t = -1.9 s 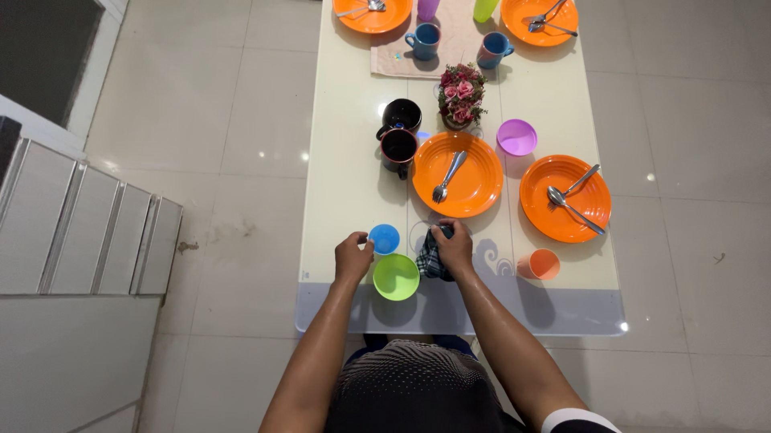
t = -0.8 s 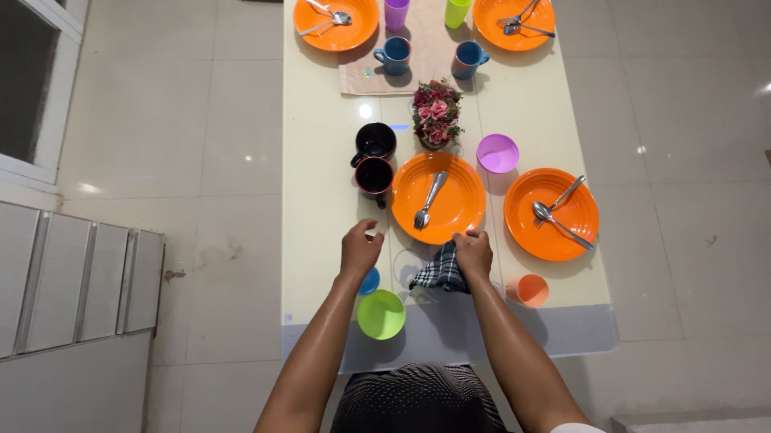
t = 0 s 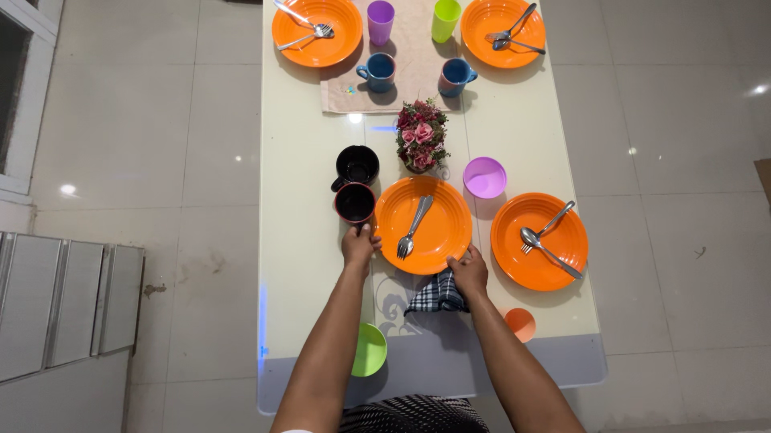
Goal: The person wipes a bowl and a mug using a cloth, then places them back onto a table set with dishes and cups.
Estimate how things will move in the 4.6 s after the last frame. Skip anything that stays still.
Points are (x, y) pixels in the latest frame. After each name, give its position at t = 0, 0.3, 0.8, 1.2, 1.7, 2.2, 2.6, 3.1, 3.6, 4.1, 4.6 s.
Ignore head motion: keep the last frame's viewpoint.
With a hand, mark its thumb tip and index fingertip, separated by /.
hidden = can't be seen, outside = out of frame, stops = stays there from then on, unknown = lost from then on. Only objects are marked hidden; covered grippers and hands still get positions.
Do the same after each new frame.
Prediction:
black mug with red rim: (354, 203) (355, 205) (359, 232) (365, 254) (380, 274) (413, 297) (435, 304) (478, 299) (473, 301) (438, 284) (465, 291)
dark plaid cloth: (437, 295) (435, 297) (415, 309) (408, 302) (411, 300) (457, 318) (462, 304) (491, 305) (490, 307) (475, 307) (485, 310)
orange plate with cutlery: (423, 225) (423, 226) (387, 244) (358, 243) stops
left hand: (367, 224)/(371, 227) (361, 230)/(368, 236) (361, 258)/(367, 263) (364, 281)/(370, 285) (375, 295)/(380, 301) (402, 313)/(408, 320) (427, 322)/(439, 331) (465, 316)/(471, 332) (457, 315)/(463, 331) (434, 302)/(447, 312) (446, 301)/(450, 319)
right hand: (448, 258)/(466, 243) (447, 259)/(461, 241) (418, 270)/(430, 247) (401, 267)/(408, 244) (423, 288)/(436, 269) (459, 322)/(462, 303) (453, 325)/(454, 311) (511, 284)/(496, 276) (504, 281)/(496, 281) (469, 328)/(468, 321) (494, 259)/(473, 247)

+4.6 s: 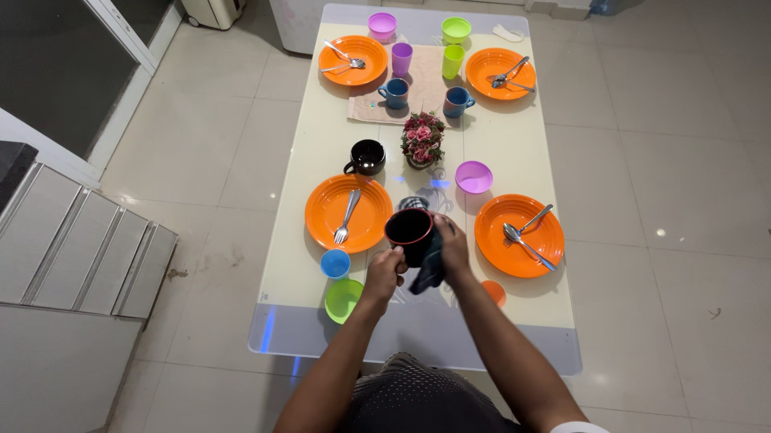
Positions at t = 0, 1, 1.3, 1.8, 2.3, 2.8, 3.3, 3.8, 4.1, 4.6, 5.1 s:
black mug with red rim: (410, 233) (385, 228) (383, 230) (398, 234) (385, 233) (389, 242) (394, 236) (394, 246) (381, 239) (392, 246) (387, 235)
dark plaid cloth: (430, 262) (406, 236) (403, 239) (423, 262) (409, 248) (419, 274) (414, 268) (423, 274) (402, 262) (417, 276) (409, 250)
left hand: (398, 249)/(399, 264) (383, 246)/(389, 258) (378, 248)/(382, 260) (366, 233)/(374, 242) (396, 241)/(377, 220) (398, 255)/(383, 224) (411, 248)/(389, 226) (412, 258)/(387, 231) (398, 244)/(379, 230) (408, 262)/(389, 230) (398, 240)/(390, 226)
right hand: (438, 215)/(426, 210) (403, 238)/(413, 213) (404, 243)/(413, 217) (414, 246)/(411, 213) (398, 247)/(414, 221) (420, 226)/(406, 231) (417, 236)/(418, 221) (424, 226)/(411, 232) (405, 250)/(407, 231) (420, 230)/(409, 233) (415, 243)/(419, 222)

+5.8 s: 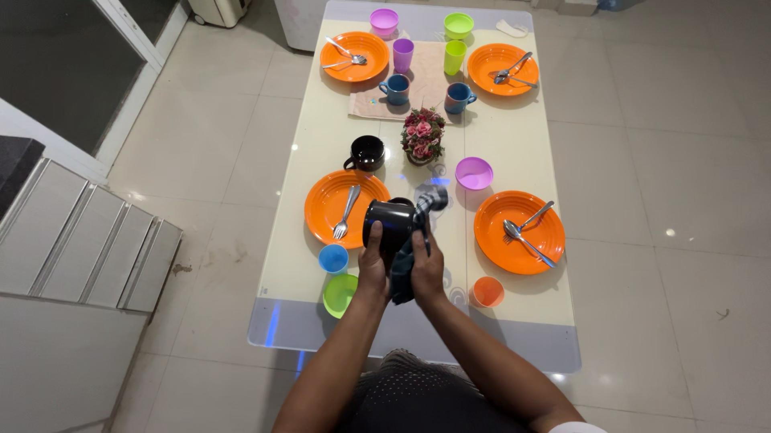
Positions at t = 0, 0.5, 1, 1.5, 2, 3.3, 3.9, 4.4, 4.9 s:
black mug with red rim: (388, 225) (373, 228) (362, 238) (367, 249) (357, 248) (364, 269) (389, 255) (460, 272) (458, 284)
dark plaid cloth: (412, 247) (397, 248) (394, 258) (398, 274) (386, 272) (392, 304) (420, 286) (486, 303) (481, 306)
left hand: (376, 225)/(389, 212) (362, 228)/(369, 215) (379, 243)/(357, 223) (385, 251)/(361, 238) (377, 248)/(351, 238) (383, 274)/(355, 256) (412, 257)/(379, 243) (487, 277)/(444, 260) (483, 283)/(442, 275)
right hand: (417, 232)/(417, 213) (404, 230)/(408, 212) (385, 220)/(377, 209) (393, 238)/(387, 224) (388, 269)/(385, 247) (394, 261)/(387, 251) (422, 258)/(417, 243) (477, 249)/(462, 247) (469, 257)/(457, 258)

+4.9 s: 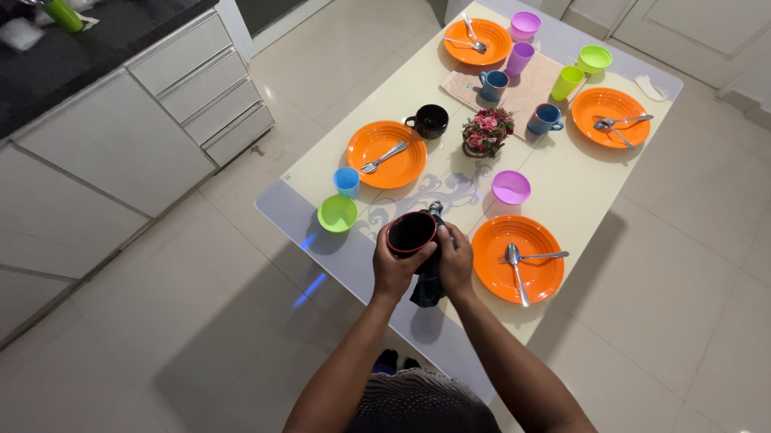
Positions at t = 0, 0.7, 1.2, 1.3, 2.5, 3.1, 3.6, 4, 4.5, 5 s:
black mug with red rim: (412, 236) (411, 250) (416, 239) (424, 244) (550, 284) (558, 282) (522, 273) (509, 280) (518, 276) (552, 262)
dark plaid cloth: (429, 277) (443, 256) (429, 284) (442, 280) (571, 278) (565, 264) (526, 275) (516, 273) (551, 287) (547, 274)
left hand: (431, 246)/(405, 222) (403, 243)/(411, 227) (420, 246)/(413, 218) (430, 254)/(423, 222) (565, 317)/(545, 259) (572, 307)/(551, 257) (529, 290)/(514, 247) (519, 300)/(500, 256) (536, 292)/(516, 252) (552, 279)/(546, 248)
right hand: (443, 230)/(435, 227) (456, 212)/(450, 209) (452, 239)/(443, 240) (466, 234)/(452, 234) (551, 261)/(557, 255) (587, 240)/(562, 237) (542, 265)/(526, 253) (528, 255)/(512, 256) (547, 287)/(549, 276) (566, 314)/(546, 285)

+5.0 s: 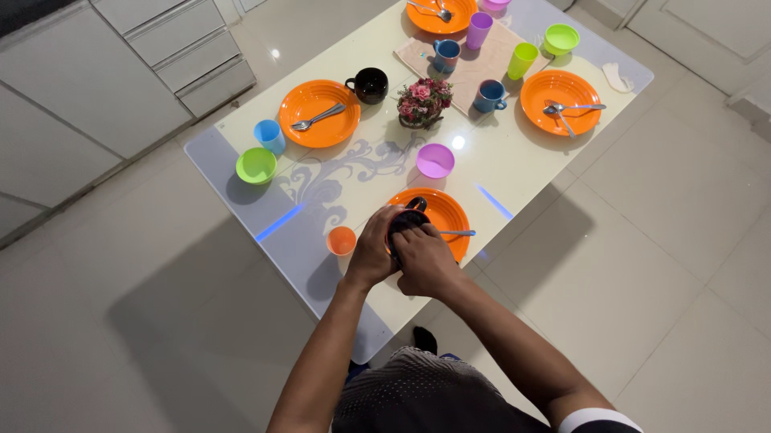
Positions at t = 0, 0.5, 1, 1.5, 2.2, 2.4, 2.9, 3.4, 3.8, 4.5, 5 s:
black mug with red rim: (406, 225) (420, 226) (421, 225) (422, 216) (421, 215) (412, 210) (412, 210) (405, 208) (425, 199) (448, 178) (453, 172)
dark plaid cloth: (401, 237) (412, 247) (422, 246) (430, 235) (424, 237) (419, 231) (409, 231) (444, 208) (443, 194) (465, 170) (464, 192)
left hand: (407, 243)/(399, 210) (418, 245)/(412, 206) (431, 251)/(416, 210) (432, 240)/(411, 199) (426, 234)/(411, 198) (421, 232)/(400, 193) (411, 229)/(403, 193) (424, 227)/(403, 191) (447, 214)/(417, 179) (435, 176)/(438, 165) (451, 175)/(439, 159)
right hand: (409, 277)/(398, 247) (415, 270)/(409, 249) (440, 259)/(421, 245) (433, 254)/(418, 237) (425, 255)/(408, 232) (429, 247)/(409, 225) (408, 249)/(396, 229) (453, 213)/(451, 202) (449, 183)/(447, 169) (480, 153)/(458, 151) (480, 164)/(451, 166)

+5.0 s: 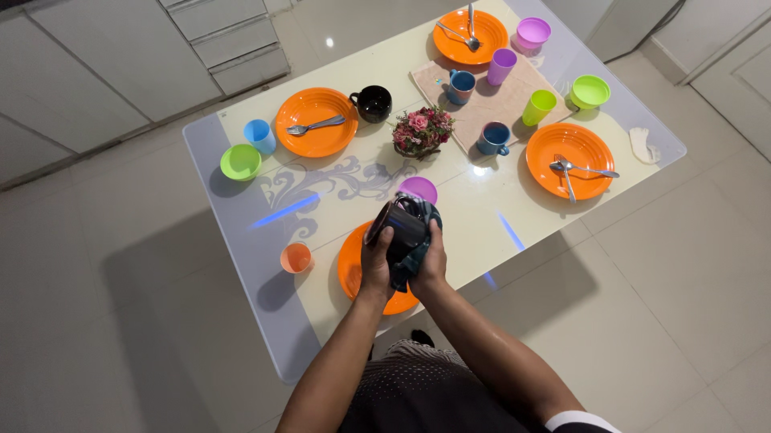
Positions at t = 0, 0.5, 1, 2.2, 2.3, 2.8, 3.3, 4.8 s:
black mug with red rim: (399, 226) (387, 242) (377, 224) (383, 221) (382, 220) (401, 232) (368, 217) (387, 226)
dark plaid cloth: (416, 247) (419, 236) (407, 242) (404, 249) (402, 251) (418, 222) (398, 236) (410, 238)
left hand: (390, 231)/(392, 207) (381, 239)/(382, 217) (391, 228)/(381, 209) (371, 217)/(383, 205) (380, 220)/(381, 199) (400, 238)/(400, 215) (358, 217)/(378, 211) (390, 230)/(391, 222)
right hand: (437, 221)/(410, 216) (408, 210)/(406, 211) (427, 214)/(413, 214) (428, 219)/(401, 212) (427, 220)/(402, 211) (441, 210)/(413, 200) (393, 237)/(390, 223) (403, 223)/(407, 209)

